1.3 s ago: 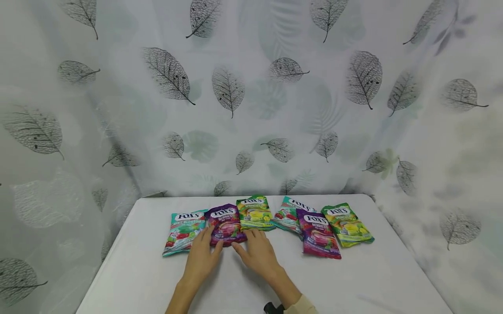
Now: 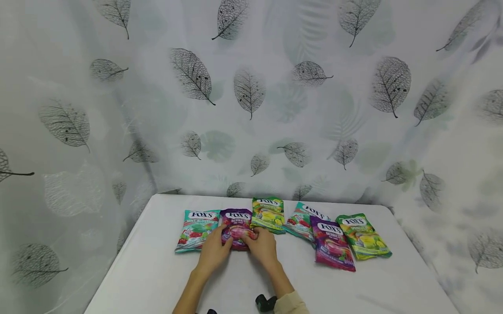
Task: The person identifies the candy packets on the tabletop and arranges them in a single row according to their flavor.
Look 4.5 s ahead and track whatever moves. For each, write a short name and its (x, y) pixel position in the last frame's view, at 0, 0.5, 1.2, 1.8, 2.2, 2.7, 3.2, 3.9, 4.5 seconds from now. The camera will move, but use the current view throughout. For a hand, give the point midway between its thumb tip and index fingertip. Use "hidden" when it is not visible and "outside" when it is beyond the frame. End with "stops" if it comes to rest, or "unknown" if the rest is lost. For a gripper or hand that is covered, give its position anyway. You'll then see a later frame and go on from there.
purple Fox's Berries candy packet: (237, 229) (237, 229) (235, 231) (232, 236) (224, 241) (211, 247) (196, 258) (179, 267) (167, 271)
left hand: (230, 232) (230, 230) (227, 232) (222, 238) (214, 243) (200, 249) (184, 258) (165, 266) (151, 269)
right hand: (250, 233) (248, 235) (246, 234) (242, 241) (234, 249) (221, 259) (206, 271) (188, 282) (177, 286)

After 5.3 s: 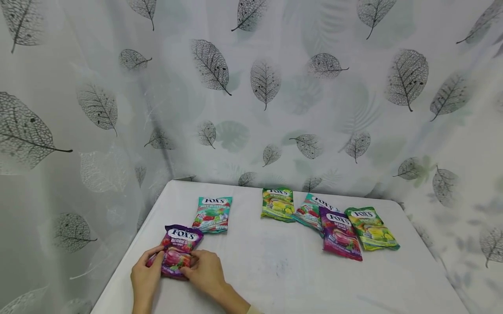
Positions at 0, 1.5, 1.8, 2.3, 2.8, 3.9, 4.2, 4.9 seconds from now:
left hand: (162, 250) (179, 234) (210, 230) (248, 233) (268, 228) (303, 238) (309, 239) (323, 238)
right hand: (187, 263) (240, 243) (257, 241) (286, 232) (304, 231) (334, 231) (340, 233) (349, 232)

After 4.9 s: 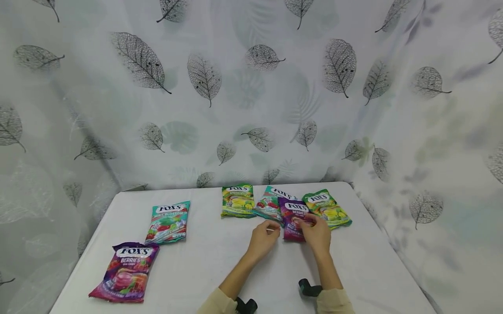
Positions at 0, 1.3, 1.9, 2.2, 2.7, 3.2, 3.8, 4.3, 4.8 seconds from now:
purple Fox's Berries candy packet: (296, 219) (297, 219) (293, 217) (293, 216) (287, 214) (277, 213) (266, 217) (252, 222) (237, 228)
left hand: (282, 229) (286, 227) (281, 225) (280, 223) (273, 220) (262, 219) (251, 222) (238, 228) (222, 236)
right hand: (306, 218) (314, 219) (311, 213) (311, 212) (306, 211) (294, 209) (284, 212) (271, 217) (255, 224)

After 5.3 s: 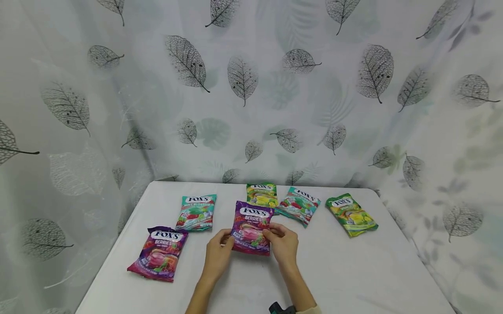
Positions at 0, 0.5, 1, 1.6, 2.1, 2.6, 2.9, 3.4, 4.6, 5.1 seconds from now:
purple Fox's Berries candy packet: (252, 228) (234, 234) (220, 241) (209, 252) (203, 255) stops
left hand: (236, 234) (217, 241) (203, 246) (190, 256) (183, 259) (181, 259) (182, 264) (182, 260) (183, 223) (183, 211)
right hand: (268, 227) (250, 234) (236, 240) (223, 250) (217, 253) (217, 254) (218, 256) (221, 255) (218, 221) (214, 217)

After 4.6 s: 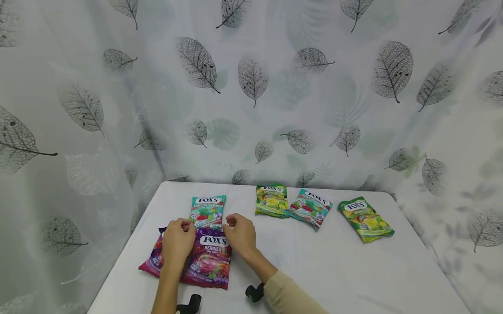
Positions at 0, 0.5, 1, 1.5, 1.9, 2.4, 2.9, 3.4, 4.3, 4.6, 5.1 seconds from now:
teal Fox's Mint Blossom candy packet: (207, 212) (208, 212) (208, 212) (207, 213) (207, 212) (204, 209) (206, 204) (209, 206) (216, 212) (220, 214) (227, 221)
left hand: (193, 224) (192, 212) (192, 216) (194, 214) (194, 211) (193, 208) (195, 204) (197, 205) (203, 210) (206, 213) (213, 219)
right hand: (227, 222) (224, 218) (221, 219) (219, 221) (217, 219) (216, 215) (219, 211) (222, 214) (229, 220) (233, 223) (241, 229)

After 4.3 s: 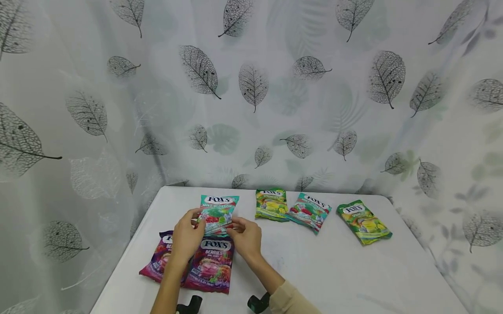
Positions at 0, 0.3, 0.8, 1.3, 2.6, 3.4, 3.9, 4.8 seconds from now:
teal Fox's Mint Blossom candy packet: (218, 215) (221, 217) (228, 224) (239, 230) (252, 253) (252, 259) (252, 262) (254, 264)
left hand: (205, 214) (208, 216) (215, 222) (225, 230) (244, 249) (245, 253) (243, 256) (246, 250)
right hand: (230, 223) (234, 226) (242, 232) (253, 240) (268, 264) (268, 269) (267, 273) (283, 266)

